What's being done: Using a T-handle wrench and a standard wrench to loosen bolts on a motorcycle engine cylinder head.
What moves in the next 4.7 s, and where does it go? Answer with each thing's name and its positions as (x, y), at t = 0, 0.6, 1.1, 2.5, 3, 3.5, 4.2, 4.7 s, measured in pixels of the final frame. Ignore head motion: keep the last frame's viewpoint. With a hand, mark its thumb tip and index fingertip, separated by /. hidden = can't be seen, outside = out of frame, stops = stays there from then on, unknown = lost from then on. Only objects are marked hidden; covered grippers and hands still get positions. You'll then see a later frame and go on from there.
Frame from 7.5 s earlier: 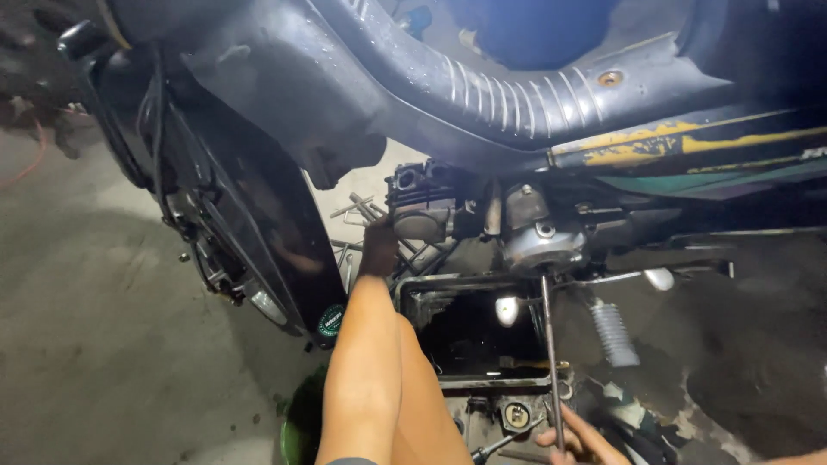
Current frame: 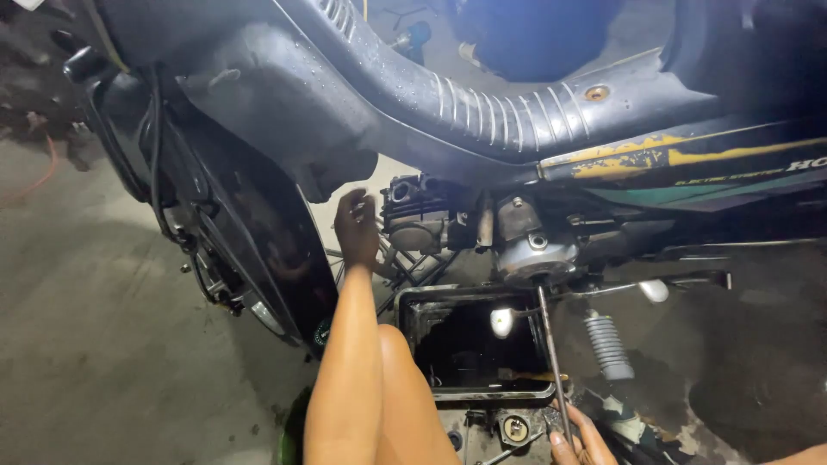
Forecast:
left hand: (372, 200)/(372, 197) (404, 190)/(403, 195) stops

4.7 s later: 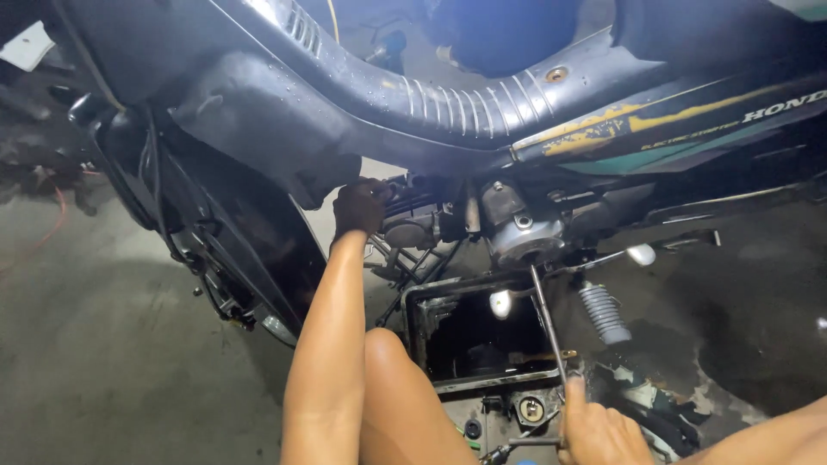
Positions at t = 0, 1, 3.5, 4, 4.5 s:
right hand: (560, 432)/(574, 397) (557, 409)/(556, 403) (568, 429)/(583, 375) (623, 429)/(561, 380) (581, 423)/(577, 408)

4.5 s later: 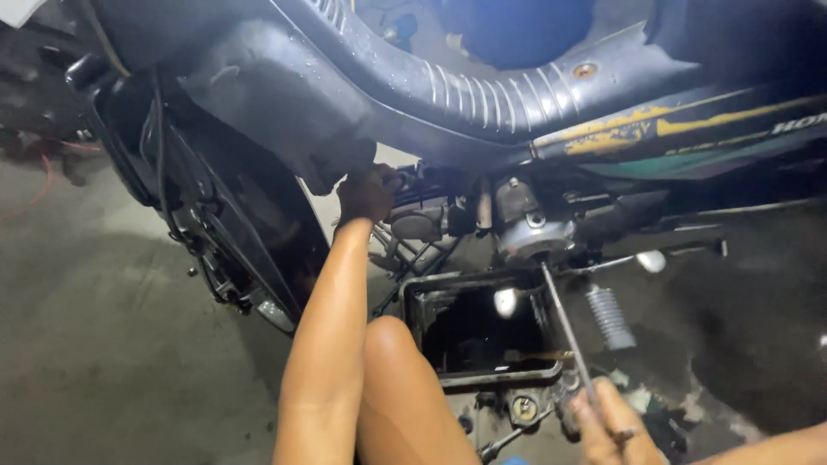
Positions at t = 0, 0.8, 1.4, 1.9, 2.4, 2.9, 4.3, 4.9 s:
right hand: (590, 427)/(587, 412) (572, 404)/(574, 417) (569, 403)/(568, 408) (603, 418)/(594, 403) (572, 430)/(580, 382) (575, 433)/(587, 376) stops

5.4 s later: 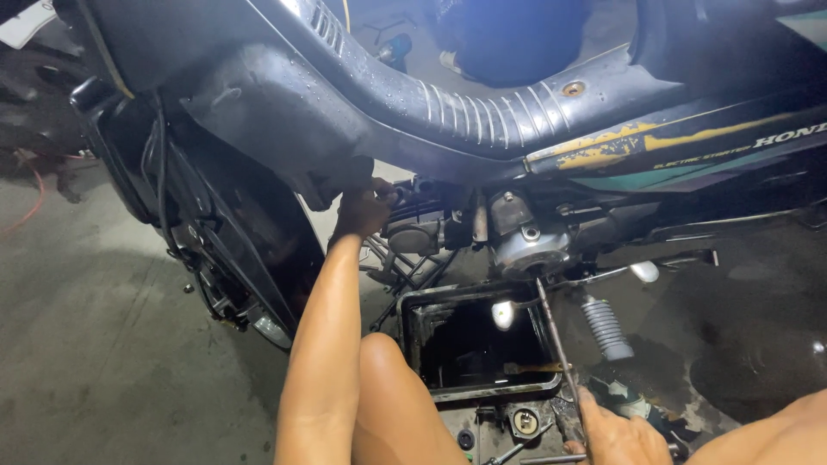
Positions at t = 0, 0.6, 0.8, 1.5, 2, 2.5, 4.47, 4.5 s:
right hand: (570, 449)/(582, 384) (567, 450)/(582, 383) (567, 453)/(584, 385) (590, 424)/(599, 392) (610, 439)/(580, 382) (574, 457)/(581, 383) unknown

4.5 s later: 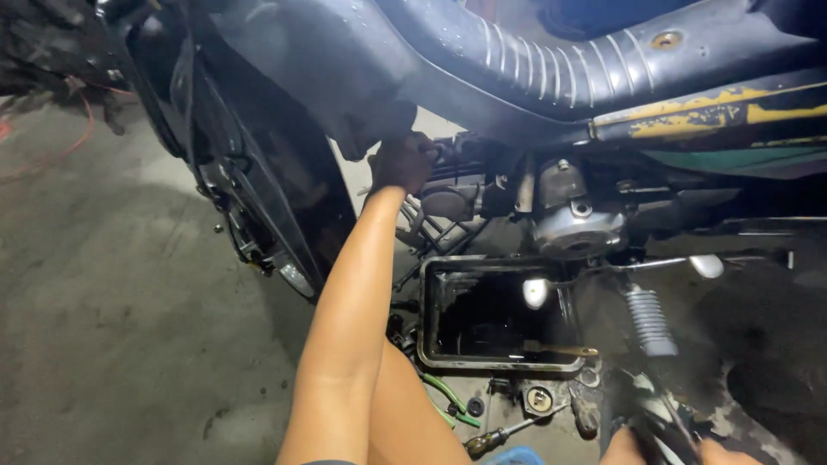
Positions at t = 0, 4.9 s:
left hand: (431, 152)/(435, 146) (396, 141)/(397, 122)

